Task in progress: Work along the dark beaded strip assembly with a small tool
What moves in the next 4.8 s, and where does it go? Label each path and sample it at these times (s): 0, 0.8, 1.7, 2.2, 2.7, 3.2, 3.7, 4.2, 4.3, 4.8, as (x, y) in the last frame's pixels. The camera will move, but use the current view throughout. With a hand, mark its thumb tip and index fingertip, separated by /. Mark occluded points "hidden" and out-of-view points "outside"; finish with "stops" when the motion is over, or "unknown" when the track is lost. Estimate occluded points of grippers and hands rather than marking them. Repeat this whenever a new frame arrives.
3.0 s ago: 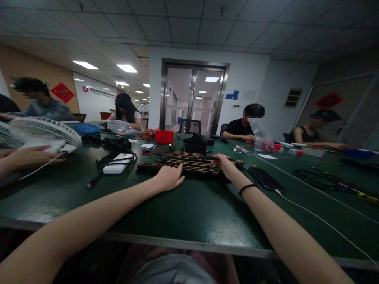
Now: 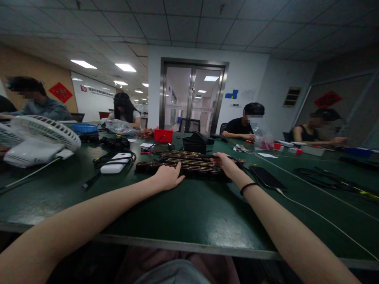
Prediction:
left hand: (184, 176)/(180, 162) (185, 177)/(181, 162) (186, 177)/(180, 161) (190, 187)/(188, 169) (191, 191)/(190, 173) (190, 189)/(187, 172) (187, 182)/(182, 166) (187, 182)/(180, 165) stops

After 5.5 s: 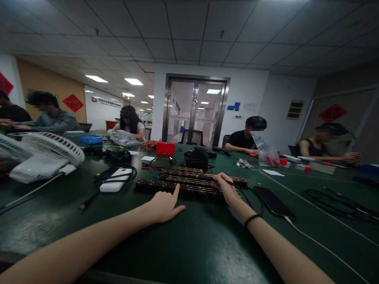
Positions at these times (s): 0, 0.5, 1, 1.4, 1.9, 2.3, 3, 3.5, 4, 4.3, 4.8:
black corded pen-shaped tool: (217, 178) (218, 178) (217, 179) (217, 179) (217, 179) (216, 179) (217, 179) (217, 180) (205, 186) (205, 186) (215, 179)
right hand: (213, 176)/(216, 181) (213, 176)/(216, 181) (213, 176)/(216, 180) (213, 177)/(215, 181) (212, 176)/(215, 180) (213, 177)/(215, 181) (214, 177)/(217, 183) (213, 178)/(216, 183) (202, 189)/(204, 190) (202, 189)/(204, 190) (210, 180)/(215, 184)

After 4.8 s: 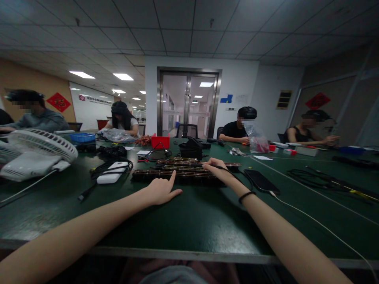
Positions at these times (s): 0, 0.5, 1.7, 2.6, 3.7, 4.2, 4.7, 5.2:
black corded pen-shaped tool: (208, 164) (209, 164) (220, 160) (217, 162) (215, 163) (209, 164) (208, 164) (205, 165)
right hand: (204, 165)/(208, 168) (205, 163)/(209, 168) (215, 158)/(219, 162) (212, 160)/(214, 164) (209, 160)/(214, 166) (204, 163)/(208, 168) (202, 163)/(206, 168) (200, 165)/(204, 170)

